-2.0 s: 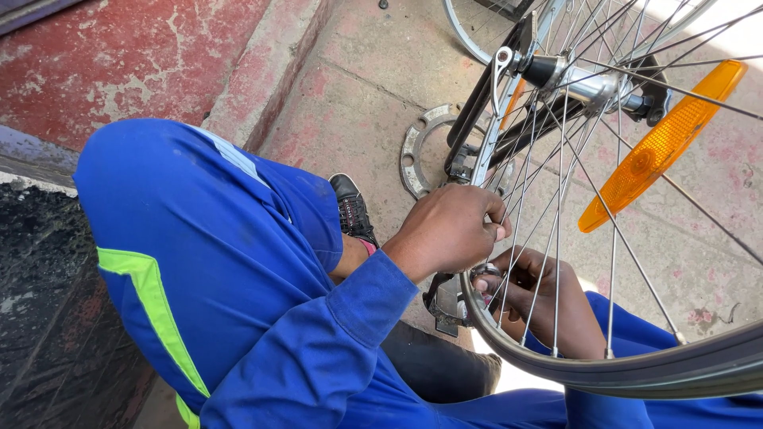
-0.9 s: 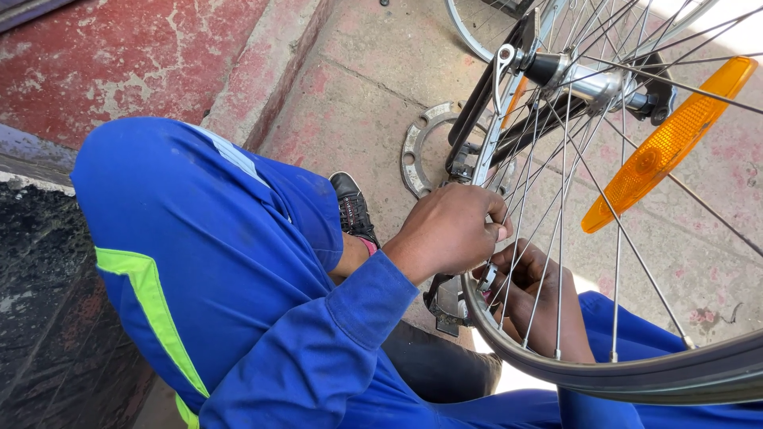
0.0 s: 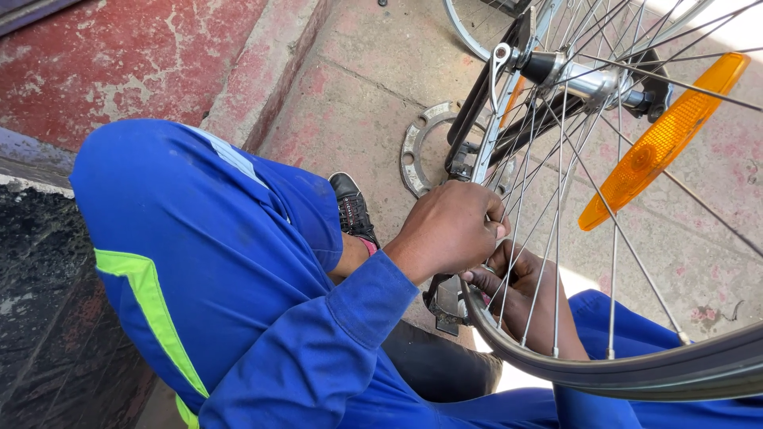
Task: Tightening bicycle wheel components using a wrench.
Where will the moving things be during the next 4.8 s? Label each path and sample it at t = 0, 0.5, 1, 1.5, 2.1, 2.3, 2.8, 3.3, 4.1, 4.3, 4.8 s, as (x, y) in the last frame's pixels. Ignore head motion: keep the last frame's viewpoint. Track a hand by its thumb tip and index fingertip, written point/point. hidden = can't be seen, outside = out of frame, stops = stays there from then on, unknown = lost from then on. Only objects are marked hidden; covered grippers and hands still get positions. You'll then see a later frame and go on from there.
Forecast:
spoked bicycle wheel with orange reflector: (590, 81) (591, 77) (588, 83) (584, 82) (581, 83) (581, 82) (584, 82) (582, 82) (576, 82) (574, 80) (583, 82)
round silver spoke wrench: (480, 275) (503, 271) (514, 268) (527, 265) (535, 264) (536, 264) (536, 262) (529, 266) stops
left hand: (497, 226)/(492, 237) (497, 229)/(495, 236) (512, 231)/(493, 243) (547, 242)/(509, 251) (531, 175)/(524, 188) (529, 170)/(514, 187) (524, 174)/(508, 178) (521, 204)/(517, 172) (563, 206)/(586, 153) (561, 190)/(586, 157) (535, 183)/(524, 200)
right hand: (467, 277)/(484, 284) (510, 276)/(510, 263) (507, 269)/(514, 261) (528, 269)/(531, 250) (532, 257)/(540, 248) (537, 261)/(543, 244) (534, 260)/(541, 248) (538, 258)/(539, 251) (524, 257)/(532, 251) (526, 260)/(530, 249) (523, 261)/(537, 250)

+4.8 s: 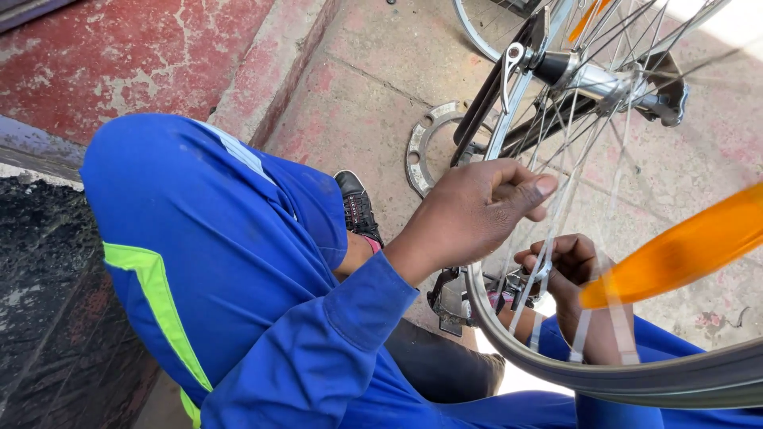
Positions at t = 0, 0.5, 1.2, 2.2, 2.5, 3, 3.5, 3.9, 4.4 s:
round silver spoke wrench: (536, 267) (536, 269) (542, 266) (502, 276) stops
left hand: (550, 183)/(535, 200) (501, 199)/(503, 180) (507, 197)/(507, 193) (517, 210)/(519, 212) (516, 208)/(520, 212) (519, 211)/(524, 214) (521, 212)/(526, 216) stops
right hand: (531, 262)/(545, 251) (535, 262)/(536, 255) (542, 267)/(544, 251) (527, 264)/(520, 258) (503, 280)/(503, 271) (507, 271)/(507, 260) (504, 273)/(509, 265) (509, 273)/(509, 265) (501, 278)/(504, 272)

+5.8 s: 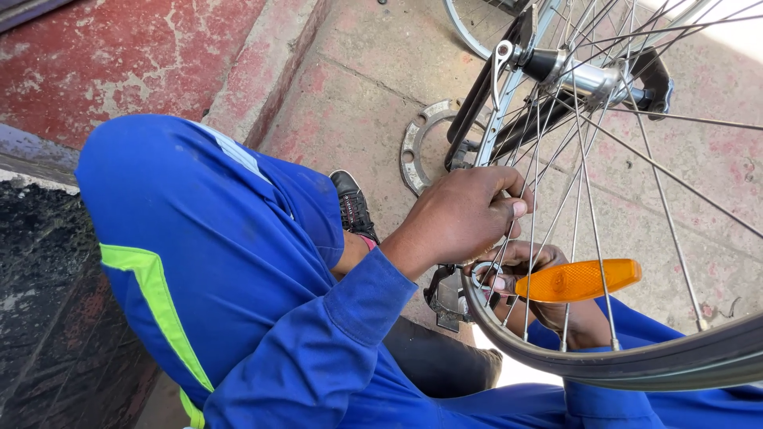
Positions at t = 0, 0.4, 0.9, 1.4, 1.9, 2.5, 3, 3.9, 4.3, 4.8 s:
round silver spoke wrench: (485, 275) (488, 281) (488, 283) (518, 270) (511, 269) stops
left hand: (514, 206)/(522, 213) (504, 170)/(508, 192) (497, 212)/(497, 212) (501, 215)/(501, 221) (541, 228)/(525, 234) (531, 230)/(519, 229) (491, 211)/(495, 194) (563, 195)/(552, 214) (542, 168)/(538, 182) (562, 190)/(570, 179)
right hand: (493, 282)/(489, 262) (493, 288)/(489, 264) (499, 275)/(498, 263) (529, 255)/(525, 246) (535, 247)/(523, 249) (527, 251)/(519, 252) (526, 251)/(521, 246) (530, 254)/(526, 254) (525, 252)/(517, 253) (527, 256)/(524, 253)

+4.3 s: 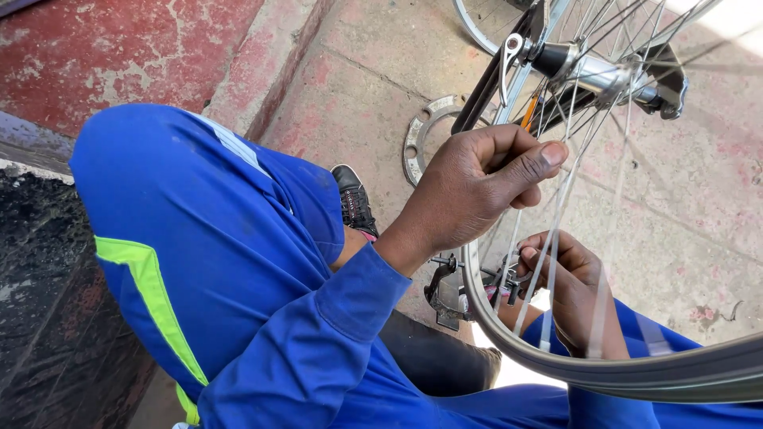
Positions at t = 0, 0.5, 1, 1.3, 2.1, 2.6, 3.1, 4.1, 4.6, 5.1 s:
left hand: (554, 163)/(549, 178) (574, 186)/(582, 175) (587, 177)/(619, 123) (559, 162)/(576, 169) (502, 186)/(502, 197) (495, 185)/(497, 185) (494, 190)/(496, 213) (580, 184)/(584, 212) (588, 213)/(598, 210) (523, 228)/(533, 218)

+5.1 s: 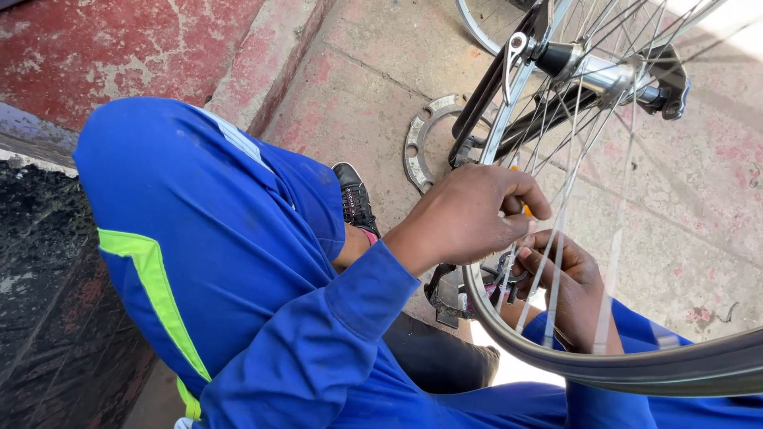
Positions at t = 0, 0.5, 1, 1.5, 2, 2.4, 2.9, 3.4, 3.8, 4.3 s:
round silver spoke wrench: (511, 265) (515, 267) (493, 263) (491, 269) (489, 268) (492, 267) (490, 274) (495, 281) (508, 266) (509, 263)
left hand: (526, 227)/(536, 217) (498, 209)/(513, 213) (507, 224)/(521, 223) (508, 223)/(524, 219) (513, 222)/(528, 214) (520, 228)/(521, 189) (518, 224)/(521, 191) (520, 225)/(518, 194) (512, 217)/(498, 169) (507, 205)/(507, 180)
right hand: (528, 253)/(523, 248) (525, 251)/(521, 250) (508, 262)/(503, 245) (493, 269)/(500, 255) (485, 276)/(498, 263) (488, 276)/(494, 268) (496, 279)/(502, 261) (501, 285)/(503, 263) (510, 270)/(520, 254) (509, 265)/(520, 251)

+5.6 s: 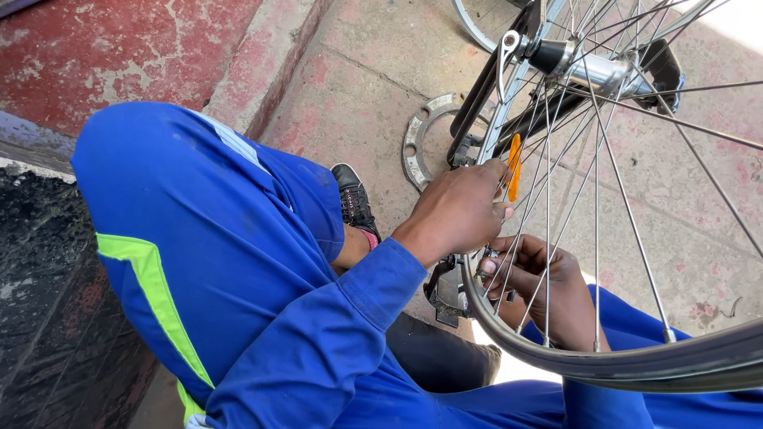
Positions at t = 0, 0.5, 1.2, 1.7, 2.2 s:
round silver spoke wrench: (488, 259) (483, 263) (484, 264) (509, 255) (492, 270)
left hand: (503, 210)/(499, 175) (501, 208)/(499, 185) (501, 209)/(499, 186) (509, 204)/(506, 189) (528, 215)/(516, 202)
right hand: (490, 266)/(489, 251) (484, 269)/(486, 258) (485, 271)/(488, 271) (506, 252)/(506, 245) (492, 270)/(498, 261)

